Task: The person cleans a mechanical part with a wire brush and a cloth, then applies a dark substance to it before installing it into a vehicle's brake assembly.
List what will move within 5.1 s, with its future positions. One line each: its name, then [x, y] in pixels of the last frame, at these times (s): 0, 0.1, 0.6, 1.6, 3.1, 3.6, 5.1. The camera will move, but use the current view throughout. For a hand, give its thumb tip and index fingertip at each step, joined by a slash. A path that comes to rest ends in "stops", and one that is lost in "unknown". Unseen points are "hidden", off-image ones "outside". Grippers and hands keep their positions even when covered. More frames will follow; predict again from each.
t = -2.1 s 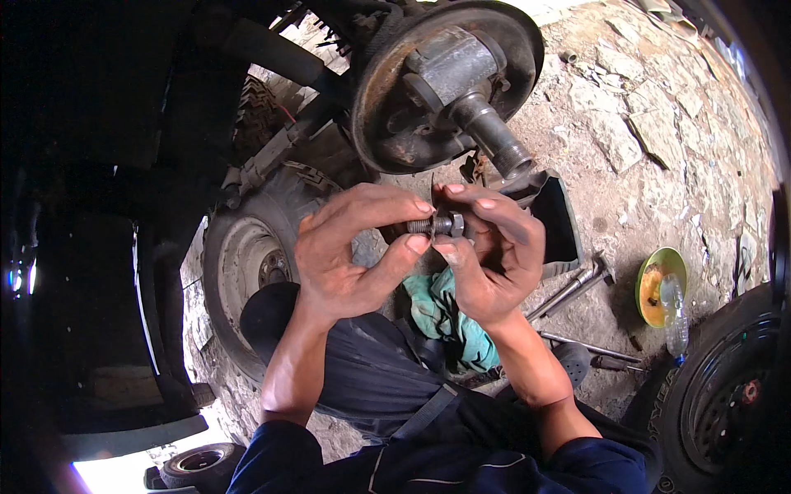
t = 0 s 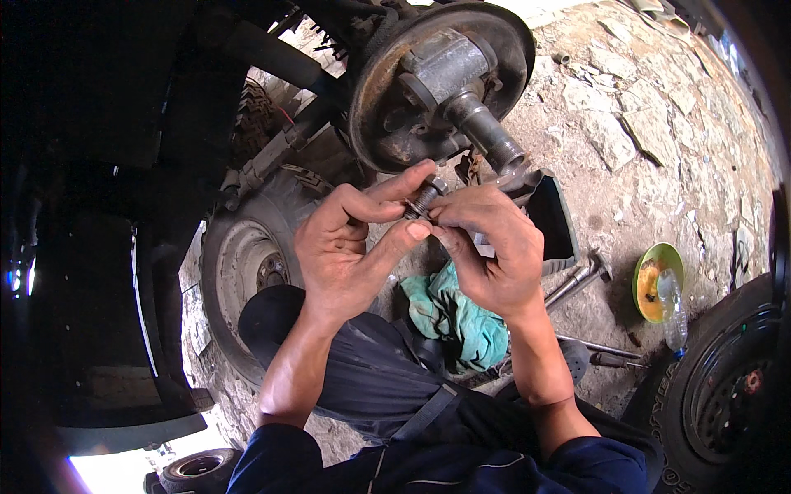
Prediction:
steel hex-head bolt: [423, 200] [429, 204] [426, 224] [428, 215] [452, 216] [446, 216] [594, 223]
thin metal pick tool: [420, 212] [424, 217] [437, 245] [443, 230] [516, 231] [524, 237] [559, 302]
left hand: [422, 228]/[398, 214] [426, 235]/[396, 216] [433, 256]/[389, 216] [442, 242]/[409, 184] [440, 236]/[437, 206] [443, 232]/[444, 197] [595, 219]/[585, 230]
right hand: [437, 228]/[444, 217] [439, 234]/[443, 222] [441, 242]/[442, 231] [443, 224]/[448, 212] [461, 228]/[467, 201] [463, 228]/[473, 213] [559, 303]/[560, 303]

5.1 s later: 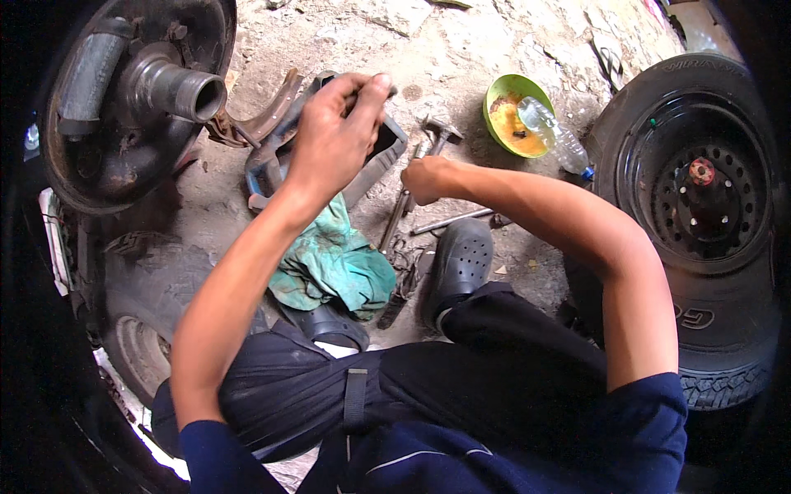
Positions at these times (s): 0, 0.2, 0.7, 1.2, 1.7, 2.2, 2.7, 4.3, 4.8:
steel hex-head bolt: [386, 91] [400, 109] [399, 143] [398, 118] [401, 131] [413, 135] [415, 136] [378, 125] [376, 118]
clear plastic bottle with blue cap: [554, 136] [554, 136] [547, 127] [557, 121] [416, 28] [449, 44] [452, 43] [523, 120] [523, 120]
thin metal pick tool: [412, 198] [419, 195] [436, 190] stops
left hand: [382, 86]/[381, 105] [391, 91]/[405, 91] [380, 123]/[398, 127] [390, 110]/[413, 105] [390, 124]/[404, 113] [405, 126]/[424, 122] [411, 132]/[428, 125] [365, 123]/[378, 122] [364, 117]/[377, 113]
right hand: [423, 195]/[425, 194] [440, 188]/[438, 184] [520, 128]/[536, 109] [555, 106]/[553, 109] [481, 23]/[455, 16] [489, 46]/[481, 30] [478, 48]/[483, 26] [438, 164]/[442, 157] [422, 281]/[418, 275]

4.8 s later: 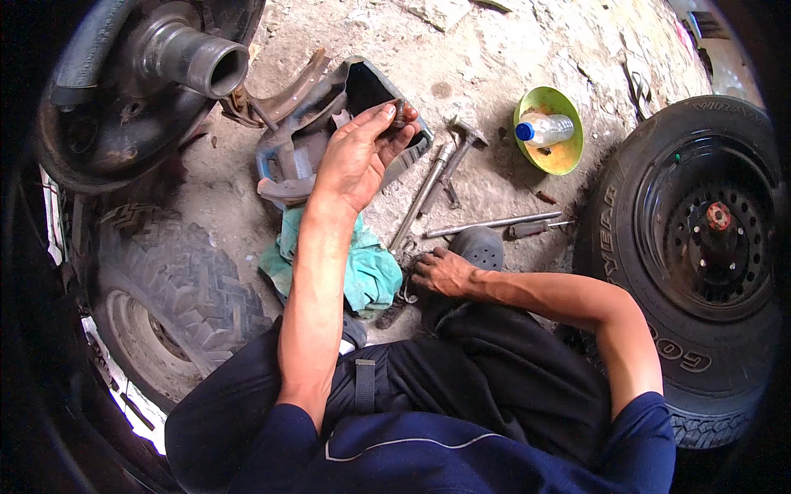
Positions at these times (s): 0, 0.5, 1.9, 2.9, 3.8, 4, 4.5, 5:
steel hex-head bolt: [399, 112] [369, 117] [380, 90] [385, 76] [382, 78] [384, 78] [369, 82] [374, 75]
wooden-handled wire brush: [402, 300] [404, 292] [435, 98] [447, 109] [452, 106] [450, 114] [449, 75] [442, 103]
left hand: [387, 110]/[401, 107] [359, 112]/[368, 115] [373, 94]/[374, 85] [370, 91]/[371, 79] [374, 100]/[370, 83] [376, 102]/[367, 86] [363, 103]/[356, 88] [363, 100]/[356, 83]
right hand: [424, 283]/[421, 276] [435, 285]/[437, 277] [462, 139]/[473, 146] [462, 148]/[473, 152] [460, 146]/[472, 157] [453, 154]/[466, 163] [451, 140]/[461, 151] [447, 147]/[456, 156]

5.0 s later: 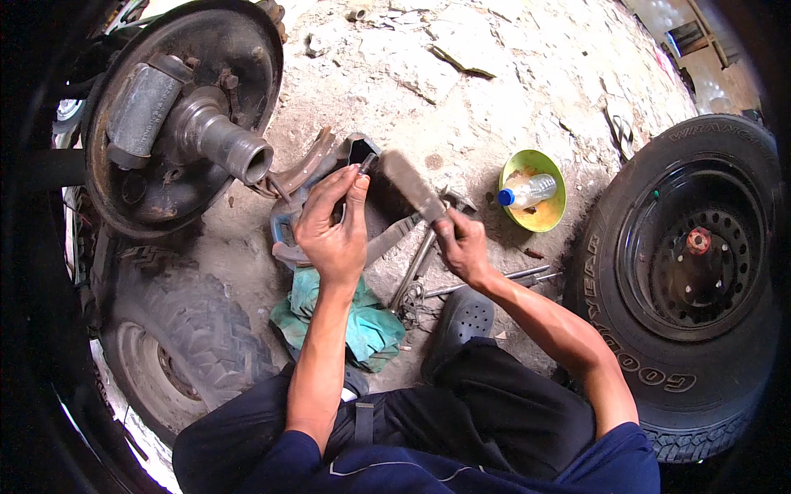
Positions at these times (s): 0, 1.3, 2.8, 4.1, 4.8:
wooden-handled wire brush: [417, 191] [417, 208] [418, 181] [403, 186] [413, 184]
right hand: [432, 219]/[441, 225] [433, 233]/[436, 239] [436, 216]/[447, 210] [430, 220]/[443, 214] [427, 224]/[436, 216]

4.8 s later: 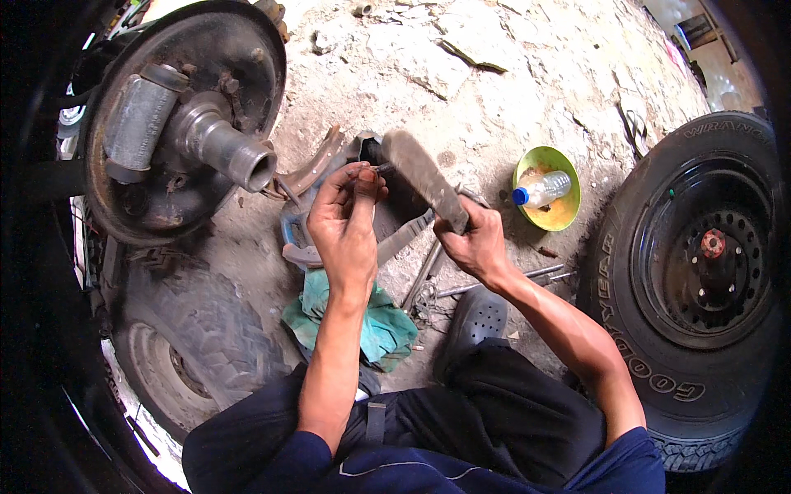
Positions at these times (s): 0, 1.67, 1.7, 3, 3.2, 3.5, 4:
steel hex-head bolt: [378, 169] [363, 163] [362, 167] [417, 168] [397, 163] [383, 158] [381, 156]
wooden-handled wire brush: [428, 183] [421, 173] [416, 184] [487, 102] [441, 161] [452, 169] [435, 190]
left hand: [366, 176]/[365, 165] [347, 172]/[353, 169] [350, 172]/[354, 169] [401, 179]/[406, 168] [385, 175]/[384, 160] [374, 177]/[370, 161] [372, 177]/[366, 161]
right hand: [443, 224]/[452, 216] [445, 223]/[454, 214] [443, 226]/[452, 217] [446, 171]/[450, 164] [451, 205]/[457, 193] [454, 217]/[459, 208] [449, 226]/[455, 214]

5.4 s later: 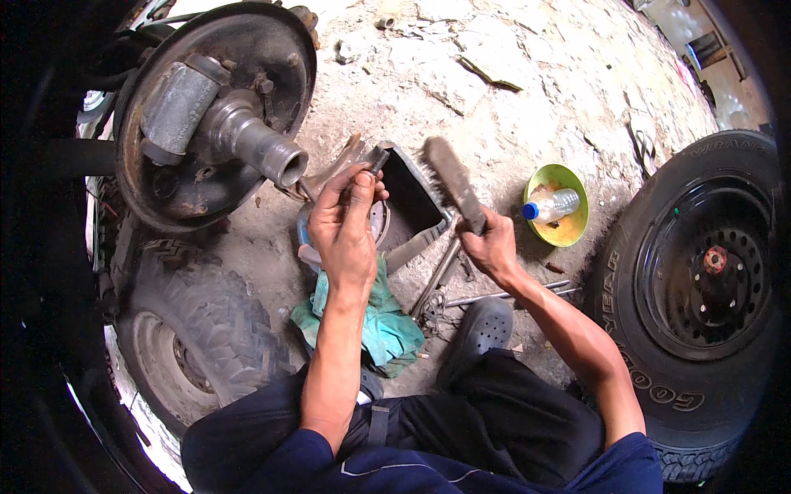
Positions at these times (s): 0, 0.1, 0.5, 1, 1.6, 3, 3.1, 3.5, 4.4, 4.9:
steel hex-head bolt: [379, 162] [377, 162] [385, 167] [389, 169] [371, 188] [341, 275] [344, 279] [343, 284] [341, 274] [343, 266]
wooden-handled wire brush: [457, 185] [468, 172] [458, 178] [459, 192] [462, 269] [445, 286] stops
green cloth rag: [360, 324] [360, 324] [360, 324] [360, 324] [360, 324] [354, 329] [342, 329] [313, 321] [327, 321] [328, 321]
left hand: [363, 179]/[365, 165] [360, 179]/[363, 165] [365, 181]/[374, 168] [370, 180]/[376, 171] [360, 187]/[373, 183] [339, 291]/[333, 269] [341, 296]/[330, 271] [342, 294]/[335, 286] [337, 279]/[337, 276] [341, 276]/[342, 270]
right hand: [463, 226]/[467, 219] [465, 217]/[469, 215] [455, 218]/[464, 220] [464, 232]/[470, 221] [480, 275]/[495, 255] [395, 308]/[406, 298] [389, 295]/[396, 289] [378, 289]/[365, 279] [351, 275]/[354, 273] [350, 261]/[355, 267]

